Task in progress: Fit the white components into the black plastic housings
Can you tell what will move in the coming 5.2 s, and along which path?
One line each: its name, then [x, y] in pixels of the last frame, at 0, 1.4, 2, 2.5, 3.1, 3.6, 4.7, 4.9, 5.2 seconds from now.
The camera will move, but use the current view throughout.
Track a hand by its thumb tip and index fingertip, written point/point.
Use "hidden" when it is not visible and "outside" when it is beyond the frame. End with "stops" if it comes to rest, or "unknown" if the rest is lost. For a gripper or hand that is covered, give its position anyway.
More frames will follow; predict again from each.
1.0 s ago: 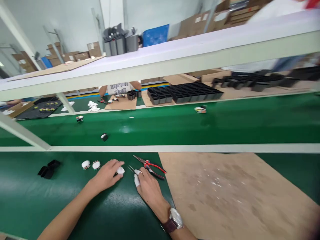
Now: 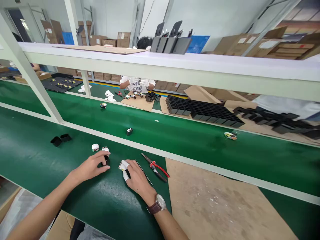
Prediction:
white plug component: [122, 165] [130, 166] [124, 168] stops
black plastic housing: [105, 159] [119, 165] [118, 165] [118, 166] [119, 168] [116, 169] stops
metal tweezers: [145, 173] [145, 173] [145, 173] [145, 173] [145, 173] [145, 173] [130, 170] stops
left hand: [108, 165]/[104, 166] [119, 174]/[120, 163] [121, 171]/[124, 161] [120, 172]/[124, 163] [123, 176]/[127, 166] [121, 174]/[124, 171] [122, 173]/[124, 167] stops
right hand: [127, 169]/[122, 163] [133, 171]/[132, 161] [129, 174]/[127, 163] [127, 173]/[125, 165] [123, 177]/[123, 170] [124, 175]/[121, 166] [138, 178]/[131, 176] [137, 174]/[130, 173] [137, 174]/[131, 176]

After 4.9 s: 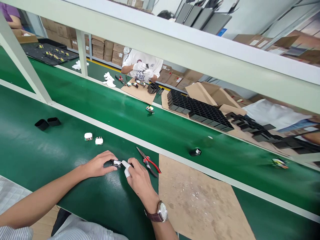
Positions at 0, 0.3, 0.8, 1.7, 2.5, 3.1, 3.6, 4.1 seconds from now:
white plug component: [117, 163] [116, 162] [117, 162] [124, 161] [136, 160] [142, 160] [140, 167] hidden
black plastic housing: [111, 163] [111, 162] [111, 162] [121, 162] [130, 162] [137, 160] [135, 166] [145, 174]
metal tweezers: [126, 165] [125, 165] [126, 165] [130, 160] [129, 166] [133, 159] [140, 165] [140, 165]
left hand: [116, 167]/[119, 162] [116, 168]/[119, 162] [116, 168]/[119, 162] [115, 168]/[120, 166] [116, 168]/[123, 164] [115, 168]/[122, 168] [116, 168]/[121, 169] [120, 158]/[120, 161]
right hand: [132, 169]/[124, 167] [132, 169]/[125, 170] [132, 168]/[125, 169] [135, 166]/[129, 160] [134, 172]/[130, 175] [137, 164]/[133, 157] [125, 169]/[122, 164] [120, 169]/[127, 155]

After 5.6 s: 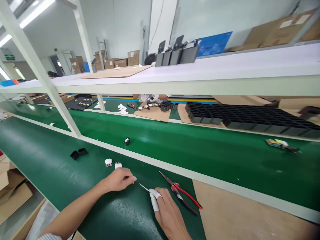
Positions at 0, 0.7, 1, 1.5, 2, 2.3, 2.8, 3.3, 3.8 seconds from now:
black plastic housing: [75, 155] [90, 158] [91, 160] [131, 187] [133, 188] [128, 196] [121, 183] [124, 184] [126, 187]
white plug component: [118, 165] [118, 165] [118, 165] [118, 165] [122, 171] [135, 182] [136, 189] [139, 192] [145, 190]
metal tweezers: [147, 189] [153, 187] [153, 187] [154, 189] [161, 198] stops
left hand: [135, 177]/[133, 184] [95, 156]/[91, 157] [95, 162]/[92, 157] [136, 193]/[139, 181] [121, 173]/[126, 165] [131, 208]/[136, 185] [126, 191]/[130, 178] [126, 195]/[131, 175] [131, 198]/[134, 174]
right hand: [161, 200]/[151, 192] [158, 195]/[154, 190] [160, 198]/[155, 192] [164, 201]/[155, 191] [143, 196]/[137, 179] [147, 193]/[137, 177] [141, 198]/[133, 185] [146, 199]/[139, 184] [148, 194]/[147, 181]

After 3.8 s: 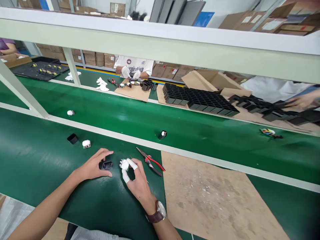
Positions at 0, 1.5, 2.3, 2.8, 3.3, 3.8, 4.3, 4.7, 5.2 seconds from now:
black plastic housing: [106, 165] [111, 169] [110, 172] [111, 169] [111, 171] [118, 172] stops
white plug component: [124, 165] [116, 171] [114, 171] [116, 169] stops
white plug component: [70, 113] [70, 113] [70, 113] [70, 113] [70, 113] [70, 113] [125, 132] [103, 147] [103, 147]
white plug component: outside outside outside outside outside outside outside [98, 129] [103, 135]
left hand: [111, 173]/[114, 152] [117, 177]/[116, 165] [116, 177]/[120, 167] [115, 174]/[119, 164] [116, 175]/[122, 165] [116, 147]/[121, 137] [124, 133]/[129, 130] [98, 127]/[97, 121] [102, 134]/[104, 131]
right hand: [127, 168]/[127, 158] [118, 177]/[118, 164] [116, 176]/[115, 170] [119, 175]/[116, 166] [119, 175]/[118, 166] [121, 176]/[117, 170] [124, 176]/[121, 165] [122, 175]/[123, 166] [123, 176]/[122, 170]

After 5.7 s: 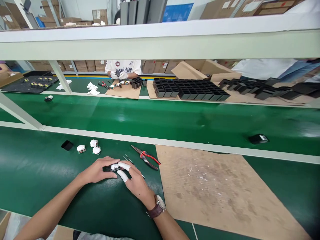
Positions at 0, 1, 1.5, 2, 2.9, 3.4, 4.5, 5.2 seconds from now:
left hand: [117, 177]/[122, 160] [116, 174]/[119, 159] [117, 176]/[119, 161] [118, 178]/[121, 164] [116, 177]/[120, 165] [116, 179]/[121, 166] [115, 175]/[118, 162] [113, 176]/[116, 163]
right hand: [121, 171]/[117, 163] [120, 169]/[116, 170] [122, 166]/[119, 161] [123, 167]/[120, 164] [122, 168]/[119, 166] [120, 168]/[119, 169] [119, 174]/[117, 162] [117, 177]/[114, 163]

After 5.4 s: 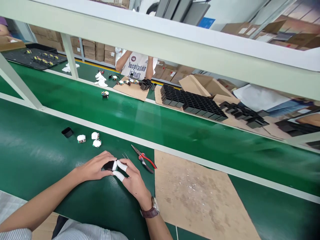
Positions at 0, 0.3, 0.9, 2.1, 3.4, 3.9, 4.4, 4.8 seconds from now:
black plastic housing: [109, 166] [110, 166] [109, 162] [107, 165] [113, 154] [112, 149] [90, 113] [95, 115]
black plastic housing: [67, 133] [67, 133] [67, 133] [67, 133] [67, 133] [67, 133] [67, 133] [62, 140]
white plug component: [115, 165] [116, 166] [117, 164] [113, 163] [117, 153] [116, 148] [90, 111] [94, 113]
metal tweezers: [126, 157] [126, 157] [126, 157] [126, 157] [126, 156] [129, 155] [131, 155] [136, 167]
left hand: [113, 173]/[118, 161] [114, 174]/[119, 160] [112, 168]/[116, 157] [111, 170]/[116, 159] [109, 152]/[109, 151] [112, 147]/[108, 144] [88, 118]/[86, 112] [65, 142]/[66, 134]
right hand: [116, 172]/[114, 162] [118, 172]/[116, 161] [121, 171]/[122, 161] [115, 173]/[113, 162] [127, 162]/[127, 155] [135, 164]/[129, 156] [131, 163]/[126, 157] [113, 161]/[109, 153]

